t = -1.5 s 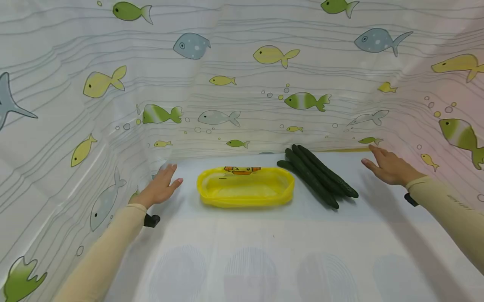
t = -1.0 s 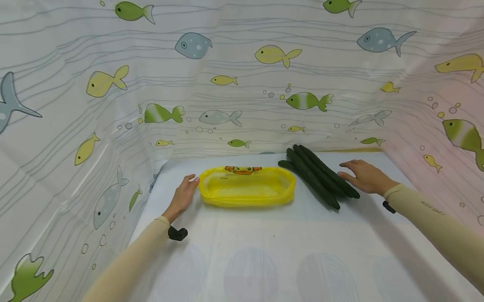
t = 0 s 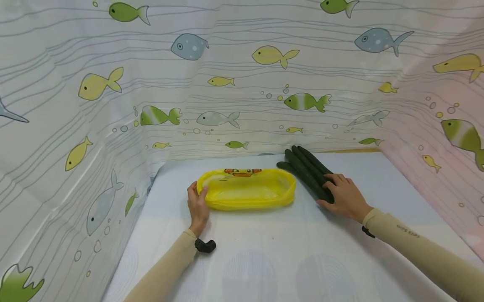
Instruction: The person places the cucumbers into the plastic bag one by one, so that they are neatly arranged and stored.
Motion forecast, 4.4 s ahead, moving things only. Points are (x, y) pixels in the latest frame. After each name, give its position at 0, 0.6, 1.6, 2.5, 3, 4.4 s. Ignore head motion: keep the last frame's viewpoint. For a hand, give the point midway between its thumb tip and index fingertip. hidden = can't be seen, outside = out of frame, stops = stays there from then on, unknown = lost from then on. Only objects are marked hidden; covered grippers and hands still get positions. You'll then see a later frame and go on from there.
dark green cucumber: (312, 174) (311, 173) (312, 168) (314, 162) (317, 158) (287, 168)
right hand: (318, 196) (322, 189) (321, 175) (325, 162) (335, 157) (313, 166)

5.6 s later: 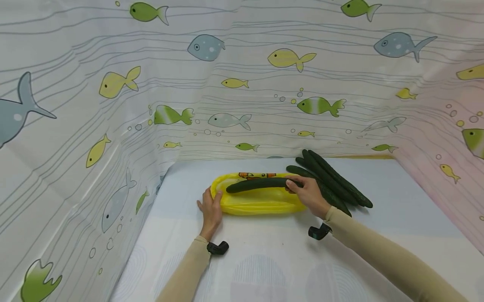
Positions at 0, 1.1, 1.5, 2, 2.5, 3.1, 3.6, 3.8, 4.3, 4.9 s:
dark green cucumber: (265, 182) (258, 186) (258, 185) (258, 185) (258, 185) (258, 186) (258, 190) stops
right hand: (283, 181) (275, 187) (276, 188) (276, 188) (278, 188) (279, 190) (277, 189) (276, 190) (270, 193) (298, 176)

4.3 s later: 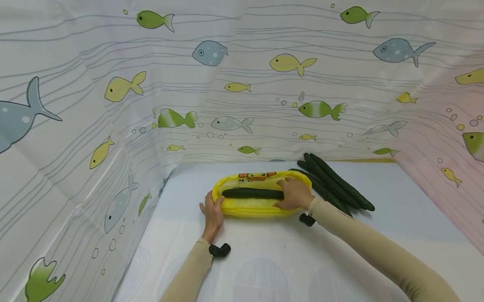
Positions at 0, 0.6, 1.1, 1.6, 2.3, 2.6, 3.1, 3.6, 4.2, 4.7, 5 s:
dark green cucumber: (341, 182) (341, 182) (341, 182) (341, 182) (341, 182) (341, 182) (342, 181) (346, 179) (354, 174) (358, 163) (353, 161)
right hand: (272, 196) (299, 179) (337, 180) (349, 191) (359, 199) (361, 205) (363, 202) (363, 192) (377, 180) (390, 169) (386, 165)

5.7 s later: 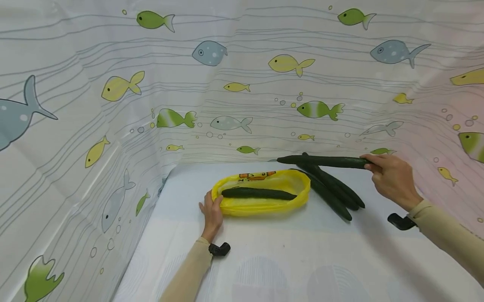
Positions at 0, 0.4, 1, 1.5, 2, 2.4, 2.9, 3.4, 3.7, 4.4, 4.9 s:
dark green cucumber: (327, 161) (312, 167) (286, 181) (272, 188) (261, 192) (258, 197) (259, 200) stops
right hand: (363, 160) (348, 164) (320, 175) (300, 179) (286, 185) (282, 191) (283, 199) (284, 204) (283, 205) (285, 197) (278, 194)

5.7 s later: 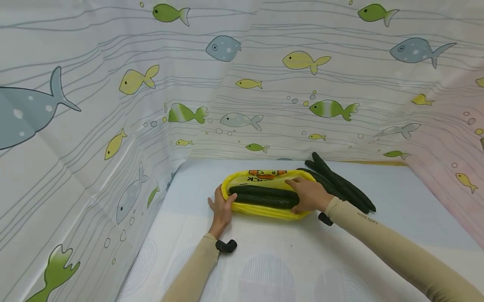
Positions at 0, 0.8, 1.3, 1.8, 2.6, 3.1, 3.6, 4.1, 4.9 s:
dark green cucumber: (351, 186) (351, 186) (351, 186) (351, 186) (350, 186) (350, 186) (350, 182) (350, 182) (351, 174)
right hand: (284, 198) (319, 182) (359, 189) (368, 203) (363, 199) (365, 199) (364, 192) (363, 193) (373, 186)

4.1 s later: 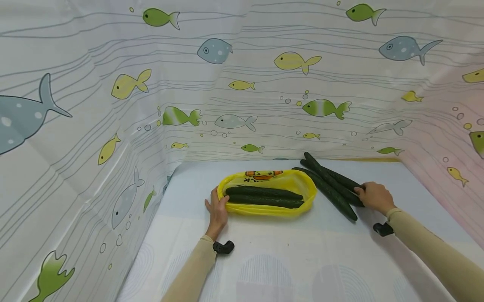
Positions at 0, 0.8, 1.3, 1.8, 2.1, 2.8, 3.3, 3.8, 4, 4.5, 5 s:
dark green cucumber: (344, 180) (345, 172) (351, 171) (357, 169) (355, 166) (326, 166) (299, 174) (278, 179) (274, 180) (267, 179) (263, 179)
right hand: (357, 191) (366, 183) (378, 181) (390, 175) (388, 172) (359, 169) (330, 175) (307, 177) (301, 178) (291, 178) (282, 178)

